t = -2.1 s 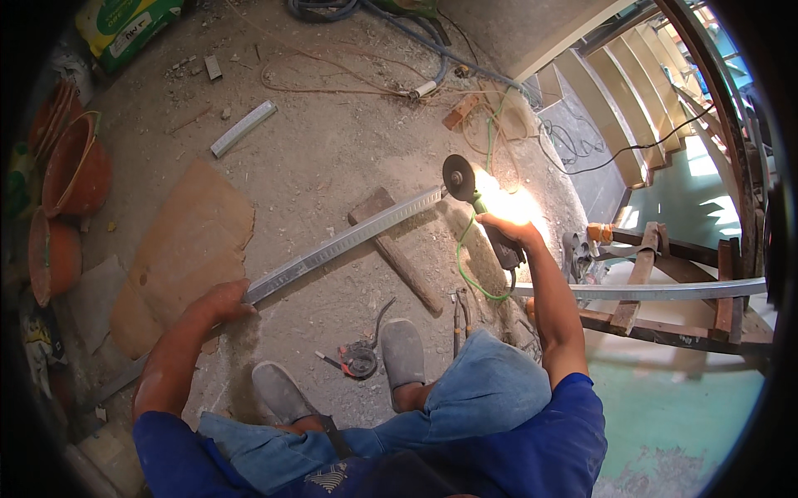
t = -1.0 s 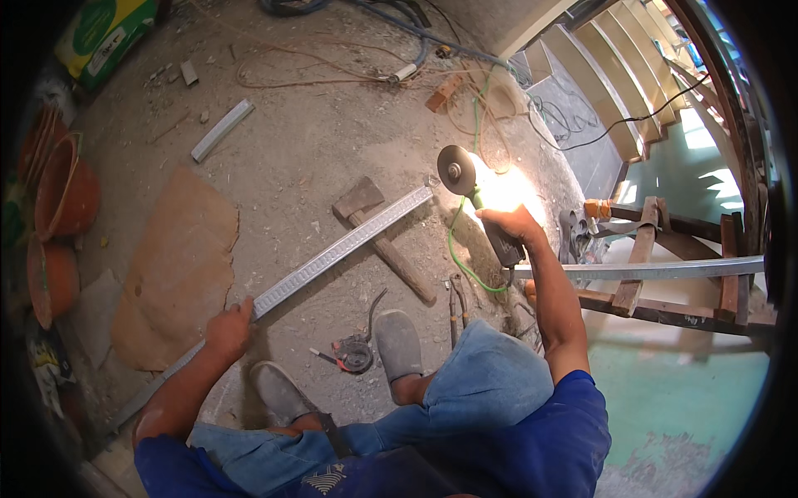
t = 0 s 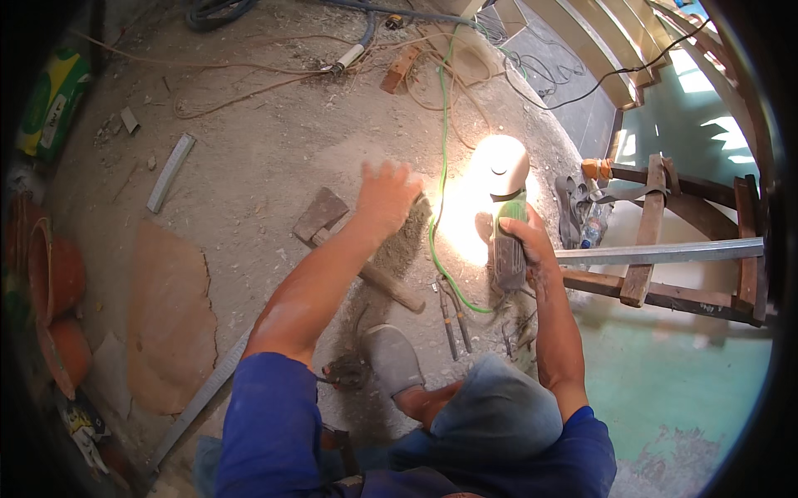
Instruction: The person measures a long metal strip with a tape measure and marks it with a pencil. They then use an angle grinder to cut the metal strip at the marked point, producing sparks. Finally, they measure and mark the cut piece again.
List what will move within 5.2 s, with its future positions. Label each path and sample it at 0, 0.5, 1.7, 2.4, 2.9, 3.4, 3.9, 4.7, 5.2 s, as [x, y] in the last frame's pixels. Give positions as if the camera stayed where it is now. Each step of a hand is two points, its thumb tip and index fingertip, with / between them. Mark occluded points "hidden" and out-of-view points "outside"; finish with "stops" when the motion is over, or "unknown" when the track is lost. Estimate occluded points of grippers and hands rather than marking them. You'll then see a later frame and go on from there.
long metal strip: [231, 361] [231, 361] [284, 301] [280, 300] [280, 300] [280, 300] [280, 300] [282, 277] [244, 265]
green angle grinder: [507, 214] [478, 225] [453, 224] [452, 217] [481, 230] [482, 225] [477, 228] [482, 224] [492, 226]
wooden-handled hammer: [372, 274] [372, 274] [372, 274] [372, 274] [372, 274] [372, 274] [372, 274] [372, 274] [339, 251]
left hand: [402, 202]/[418, 181] [250, 329]/[240, 299] [249, 367]/[233, 351] [445, 300]/[474, 285] [473, 288]/[492, 269] [475, 264]/[464, 239] [444, 273]/[436, 241] [243, 349]/[235, 324] [213, 335]/[209, 312]
right hand: [506, 221]/[504, 207] [472, 228]/[475, 208] [446, 228]/[459, 235] [458, 202]/[443, 205] [489, 214]/[471, 219] [492, 207]/[472, 205] [470, 217]/[465, 218] [473, 225]/[493, 214] [347, 272]/[357, 252]

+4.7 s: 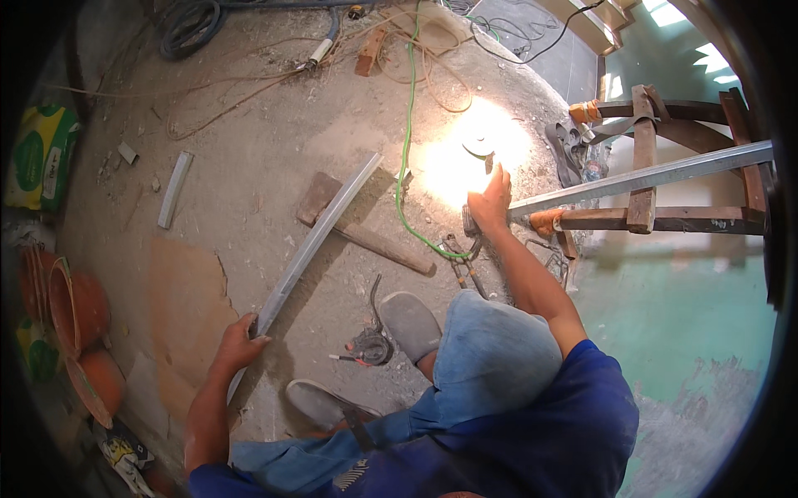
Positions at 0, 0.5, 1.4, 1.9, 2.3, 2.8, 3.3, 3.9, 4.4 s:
long metal strip: [297, 268] [258, 263] [260, 179] [93, 30] hidden hidden hidden [283, 256] [294, 223]
wooden-handled hammer: [362, 235] [343, 226] [352, 247] stops
left hand: [267, 341]/[257, 319] [237, 333]/[231, 312] [238, 226]/[237, 210] [138, 389]/[96, 349] unknown
right hand: [470, 184]/[488, 171] [355, 248]/[363, 228] [219, 321]/[220, 309] unknown

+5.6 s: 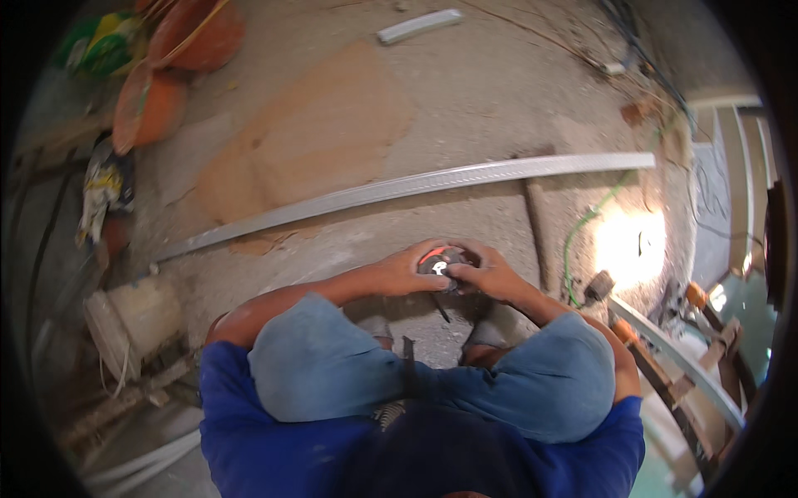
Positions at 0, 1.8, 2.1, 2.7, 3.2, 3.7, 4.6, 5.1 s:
long metal strip: [387, 189] [387, 189] [387, 189] [387, 189] [387, 189] [507, 169] [474, 177] [495, 172]
tape measure: [440, 265] [396, 260] [394, 248] [370, 222] [379, 216] [376, 219] [309, 227] [301, 227]
left hand: [444, 285]/[443, 245] [427, 228]/[416, 241] [436, 223]/[420, 230] [406, 193]/[392, 212] [413, 187]/[396, 201] [409, 190]/[394, 203] [335, 197]/[326, 199] [326, 199]/[318, 197]
right hand: [450, 270]/[448, 250] [500, 212]/[497, 185] [496, 206]/[496, 205] [592, 163]/[589, 161] [505, 181]/[513, 162] [467, 187]/[459, 175] [575, 181]/[568, 159] [429, 198]/[424, 185]

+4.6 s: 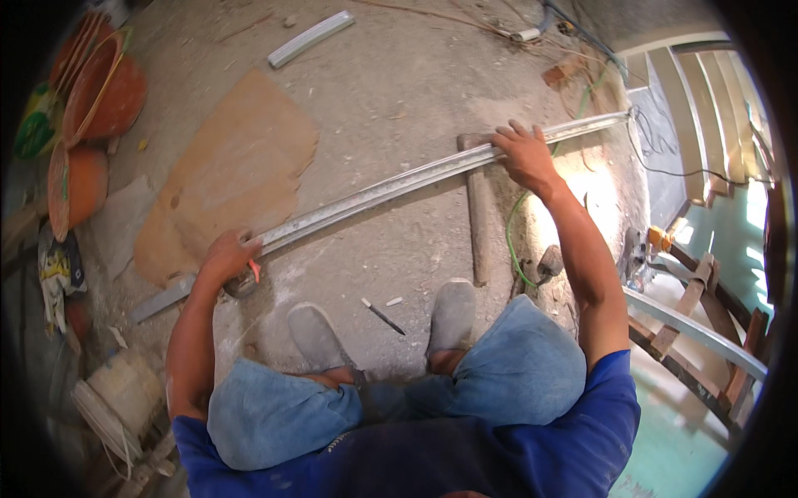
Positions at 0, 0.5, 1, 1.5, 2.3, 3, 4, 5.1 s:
long metal strip: [387, 187] [417, 170] [384, 179] [390, 173] [377, 187] [377, 192] [372, 194] [378, 191]
tape measure: [242, 279] [234, 281] [236, 279] [199, 286] [211, 291] [218, 298] stops
black and white pencil: [384, 317] [384, 317] [384, 317] [384, 317] [384, 317] [384, 317] [381, 306] [401, 289]
left hand: [257, 243]/[251, 246] [249, 248]/[243, 246] [252, 242]/[236, 229] [212, 249]/[200, 240] [220, 259]/[208, 266] [228, 268]/[219, 273] [231, 268]/[218, 270] [231, 268]/[219, 266]
right hand: [499, 158]/[487, 137] [346, 221]/[339, 207] [438, 170]/[422, 159] [515, 147]/[505, 134] [522, 149]/[513, 129] [430, 246]/[437, 239] [390, 316]/[395, 305] [408, 298]/[407, 286]

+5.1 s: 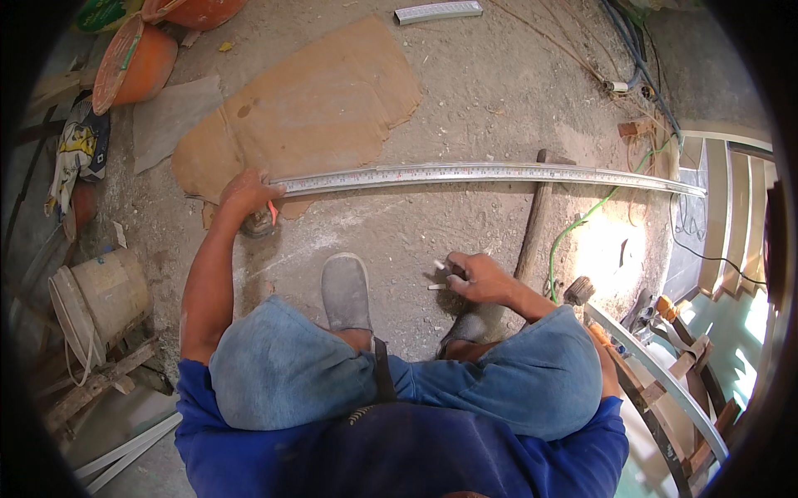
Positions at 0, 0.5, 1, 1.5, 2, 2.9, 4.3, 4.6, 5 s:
long metal strip: [455, 173] [458, 173] [457, 172] [454, 172] [492, 167] [524, 171] [495, 171] [483, 169] [468, 171]
black and white pencil: [449, 270] [490, 258] [482, 258] [486, 247] [479, 246] hidden [565, 201] [565, 203] [564, 209]
right hand: [452, 281]/[453, 270] [499, 269]/[496, 257] [488, 270]/[484, 259] [493, 257]/[484, 247] [487, 254]/[481, 244] [539, 170]/[529, 193] [570, 172]/[565, 185] stops

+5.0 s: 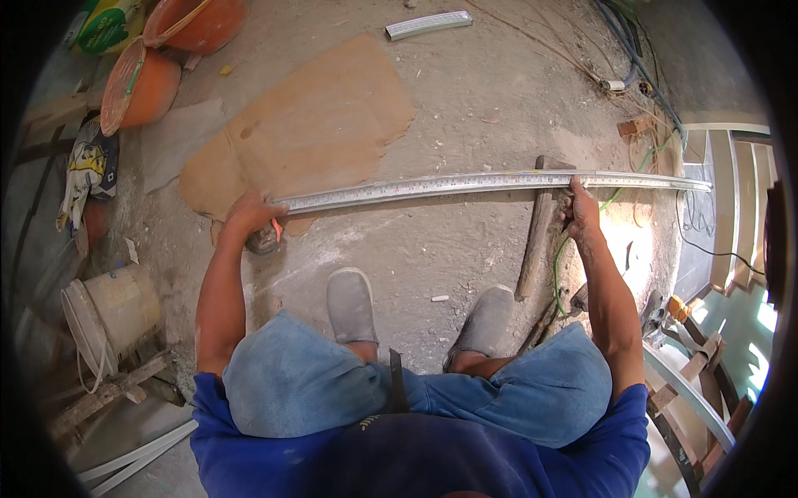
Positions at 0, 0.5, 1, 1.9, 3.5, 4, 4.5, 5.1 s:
long metal strip: [468, 182] [460, 183] [473, 185] [505, 178] hidden hidden hidden [553, 100]
tape measure: [264, 237] [254, 253] [264, 254] [293, 279] [343, 291] [326, 284] [325, 287] [294, 290]
black and white pencil: [567, 214] [571, 217] [570, 186] [507, 171] hidden hidden hidden [564, 167]
left hand: [284, 210]/[268, 211] [278, 231]/[263, 228] [276, 233]/[257, 233] [315, 260]/[311, 258] [369, 282]/[360, 279] [342, 281]/[333, 278] [349, 280]/[338, 278] [315, 280]/[302, 283]
right hand: [574, 174]/[568, 187] [580, 175]/[574, 189] [558, 182]/[564, 180] [511, 183]/[515, 179] unknown

